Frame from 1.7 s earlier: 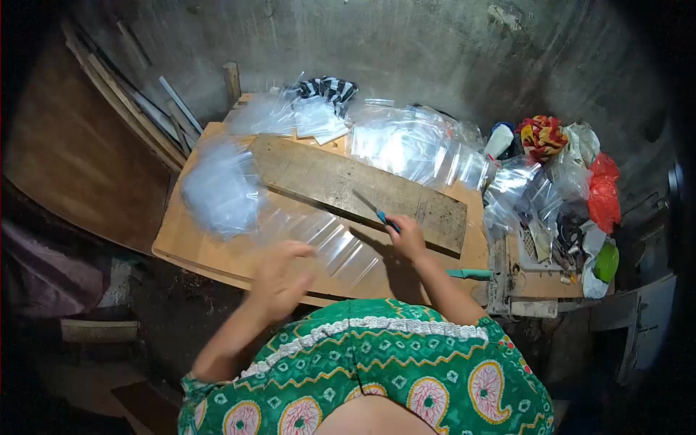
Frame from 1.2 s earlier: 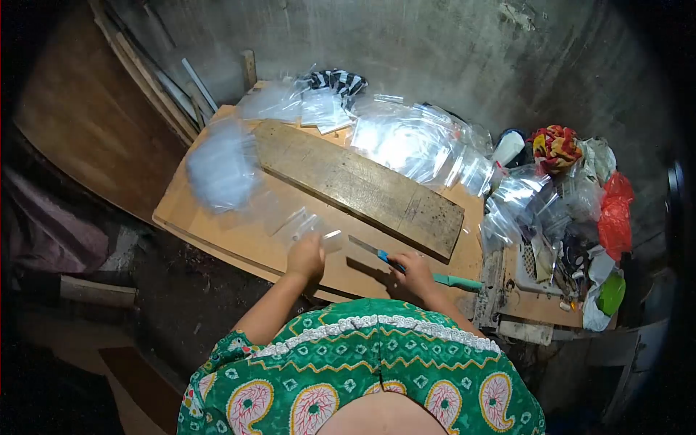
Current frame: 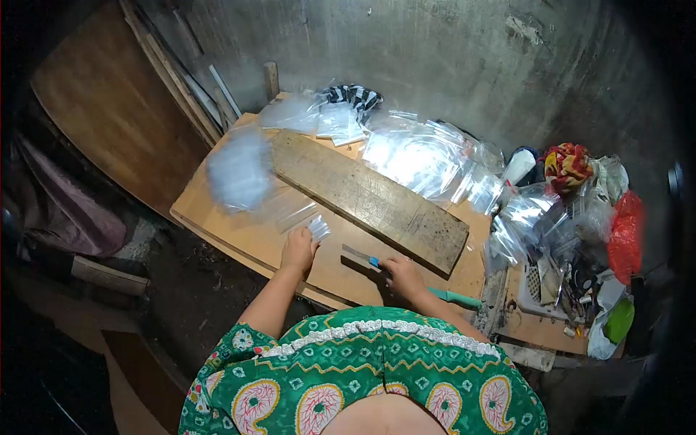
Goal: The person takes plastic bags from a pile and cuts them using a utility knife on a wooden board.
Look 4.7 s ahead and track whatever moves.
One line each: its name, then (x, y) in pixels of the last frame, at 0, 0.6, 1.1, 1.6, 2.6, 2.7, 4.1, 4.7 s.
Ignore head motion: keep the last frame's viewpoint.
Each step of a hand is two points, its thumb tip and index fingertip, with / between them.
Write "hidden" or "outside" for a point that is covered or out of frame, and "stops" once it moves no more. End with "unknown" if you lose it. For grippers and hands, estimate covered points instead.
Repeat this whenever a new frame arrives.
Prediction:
blue utility knife: (373, 261) (372, 257) (377, 242) (365, 254) (362, 254) (359, 253) (339, 234) (316, 196)
long clear plastic bag: (291, 211) (283, 214) (241, 157) (289, 215) (298, 225) (299, 226) (305, 233) (282, 226)
left hand: (314, 240)/(309, 235) (266, 184)/(264, 185) (268, 156)/(266, 163) (324, 237)/(319, 239) (342, 256)/(315, 226) (343, 257)/(315, 226) (329, 262)/(309, 233) (271, 233)/(272, 231)
right hand: (386, 274)/(381, 264) (381, 269)/(379, 261) (383, 255)/(383, 244) (376, 264)/(371, 257) (372, 265)/(372, 262) (368, 263)/(368, 260) (350, 244)/(346, 239) (326, 208)/(322, 201)

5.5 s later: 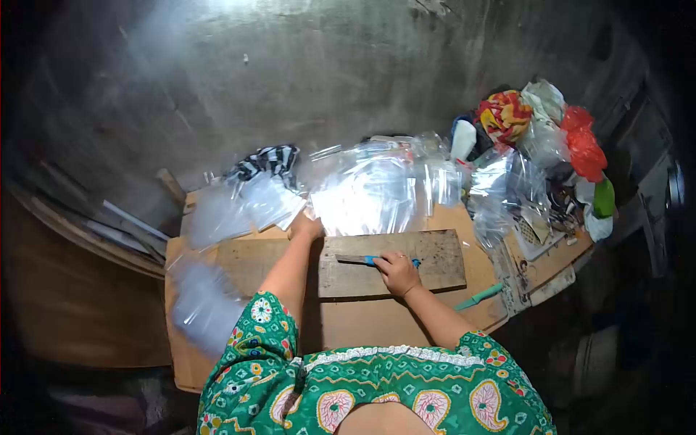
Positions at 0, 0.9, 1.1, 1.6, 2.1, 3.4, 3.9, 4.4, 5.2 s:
blue utility knife: (371, 261) (370, 261) (367, 267) (370, 324) (372, 325) (379, 326) (379, 322) (350, 318) (358, 320)
long clear plastic bag: (328, 212) (177, 212) (218, 258) (274, 320) (297, 330) (306, 330) (313, 329) (312, 335) (325, 339)
left hand: (320, 216)/(303, 207) (150, 203)/(151, 200) (237, 276)/(237, 280) (320, 328)/(314, 331) (336, 334)/(335, 335) (353, 337)/(316, 320) (355, 339)/(315, 322) (372, 352)/(335, 333) (391, 369)/(380, 353)
right hand: (382, 267)/(376, 261) (381, 269)/(376, 262) (379, 273)/(373, 267) (386, 327)/(377, 323) (385, 330)/(380, 326) (391, 332)/(388, 329) (391, 328)/(389, 324) (364, 322)/(359, 320) (374, 323)/(366, 320)

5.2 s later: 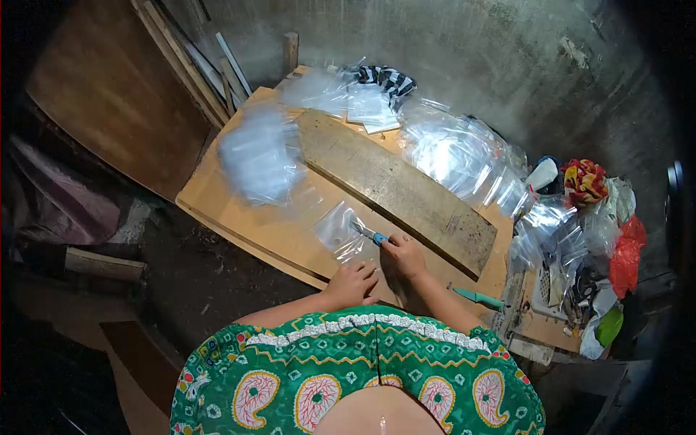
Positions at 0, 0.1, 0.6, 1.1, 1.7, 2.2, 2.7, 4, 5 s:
blue utility knife: (377, 237) (378, 241) (384, 248) (381, 239) (371, 227) (375, 213) (416, 200) stops
long clear plastic bag: (340, 233) (341, 233) (341, 234) (342, 235) (349, 247) (335, 242) hidden hidden hidden
long clear plastic bag: hidden hidden hidden hidden hidden hidden hidden (365, 103) (354, 156)
left hand: (375, 300)/(375, 279) (373, 286)/(371, 277) (365, 264)/(343, 222) (366, 268)/(338, 220) (370, 291)/(348, 249) (320, 252)/(322, 248) (295, 114)/(295, 98) (350, 67)/(339, 73) (361, 193)/(361, 192)
right hand: (388, 250)/(384, 243) (389, 252)/(384, 245) (394, 260)/(390, 253) (388, 252)/(386, 247) (379, 237)/(377, 233) (384, 227)/(380, 220) (419, 212)/(420, 205) stops

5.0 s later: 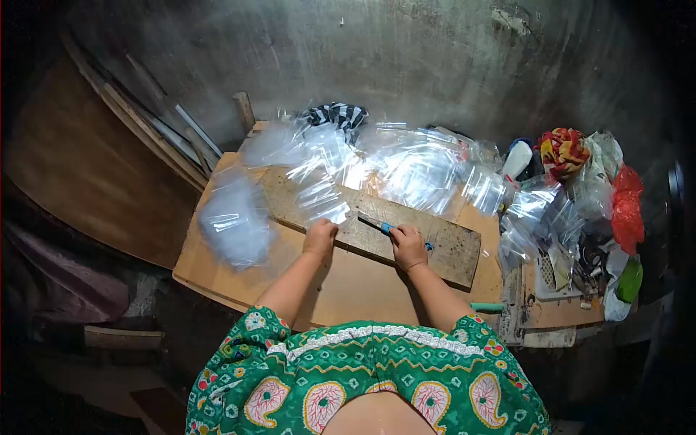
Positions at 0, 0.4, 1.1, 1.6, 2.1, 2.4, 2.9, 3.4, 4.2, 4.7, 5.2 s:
blue utility knife: (387, 228) (386, 229) (365, 289) (363, 287) (375, 289) (371, 285) (364, 273) (342, 257) (331, 257) (353, 283) (337, 249)
long clear plastic bag: (321, 198) (224, 145) (285, 248) (285, 253) (304, 267) (313, 262) (311, 263) (315, 273) (312, 276) (327, 292) (321, 295)
left hand: (334, 231)/(335, 229) (193, 136)/(192, 143) (314, 277)/(312, 279) (321, 274)/(321, 276) (358, 297)/(352, 291) (357, 293)/(328, 262) (358, 294)/(327, 264) (366, 312)/(353, 299) (343, 316)/(322, 284) (336, 313)/(332, 299) (309, 300)/(311, 293)
right hand: (394, 237)/(391, 231) (392, 237)/(390, 230) (380, 298)/(374, 292) (376, 296)/(370, 290) (383, 300)/(384, 296) (379, 295)/(379, 291) (371, 280)/(370, 277) (353, 264)/(349, 261) (341, 264)/(338, 261) (364, 292)/(358, 286) (350, 258)/(345, 254)

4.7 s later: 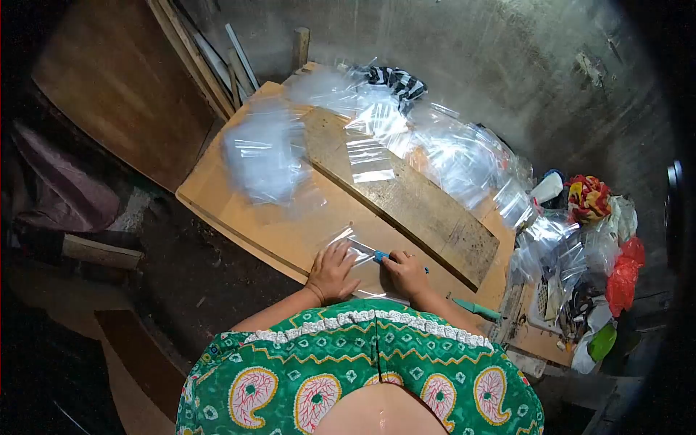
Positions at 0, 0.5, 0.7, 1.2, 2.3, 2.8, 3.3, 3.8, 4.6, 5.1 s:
blue utility knife: (380, 256) (373, 215) (413, 210) (422, 212) (402, 219) (377, 242) (381, 240) (382, 246) (373, 227) (379, 230)
long clear plastic bag: (350, 258) (343, 260) (284, 191) hidden hidden hidden hidden hidden hidden hidden
long clear plastic bag: (371, 150) (371, 150) (371, 150) (377, 146) (284, 160) (311, 195) (323, 201) (333, 213) (333, 223) (352, 240)
left hand: (355, 283)/(354, 267) (328, 262)/(333, 256) (269, 167)/(272, 157) (371, 192)/(377, 168) (299, 140)/(298, 138) (338, 226)/(332, 227) (345, 236)/(341, 236) (358, 243)/(339, 210) (372, 276)/(353, 239) (358, 246)/(345, 214)
right hand: (389, 267)/(384, 260) (384, 228)/(380, 222) (419, 222)/(416, 214) (424, 224)/(426, 217) (408, 231)/(407, 223) (387, 255)/(384, 248) (389, 252)/(387, 247) (388, 257)/(389, 254) (382, 238)/(380, 233) (386, 242)/(385, 238)

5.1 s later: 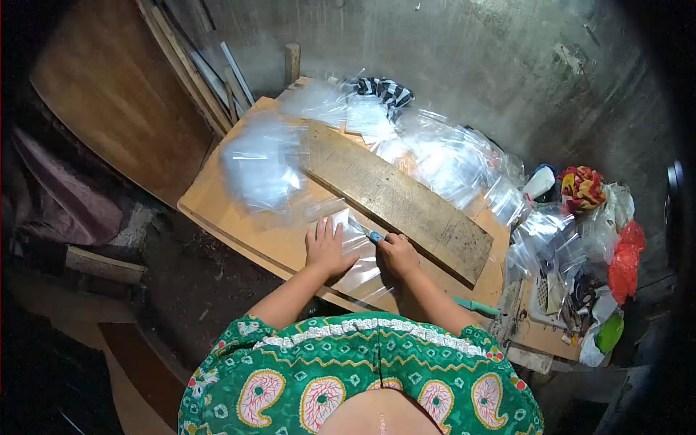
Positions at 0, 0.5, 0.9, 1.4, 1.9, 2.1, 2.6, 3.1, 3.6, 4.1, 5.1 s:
blue utility knife: (374, 236) (367, 230) (393, 202) (403, 198) (407, 213) (404, 216) (401, 218) (398, 218) (393, 213) (363, 250) (364, 261)
long clear plastic bag: (348, 248) (345, 255) (299, 224) hidden hidden hidden hidden hidden hidden hidden hidden
long clear plastic bag: hidden hidden hidden hidden (388, 154) (388, 154) (387, 153) (353, 122) (262, 95) (286, 209) (295, 226)
left hand: (355, 253)/(339, 222) (358, 298)/(348, 261) (284, 217)/(284, 209) (346, 132)/(336, 119) (371, 150)/(363, 148) (380, 162)/(367, 150) (387, 169)/(369, 157) (330, 111)/(330, 111) (236, 74)/(237, 70) (313, 238)/(310, 240) (335, 257)/(318, 230)
right hand: (382, 247)/(380, 244) (376, 241)/(373, 237) (400, 213)/(396, 209) (408, 209)/(408, 202) (411, 223)/(411, 217) (408, 229)/(408, 221) (405, 229)/(405, 222) (402, 229)/(402, 224) (398, 224)/(396, 216) (374, 260)/(370, 253) (375, 270)/(372, 265)

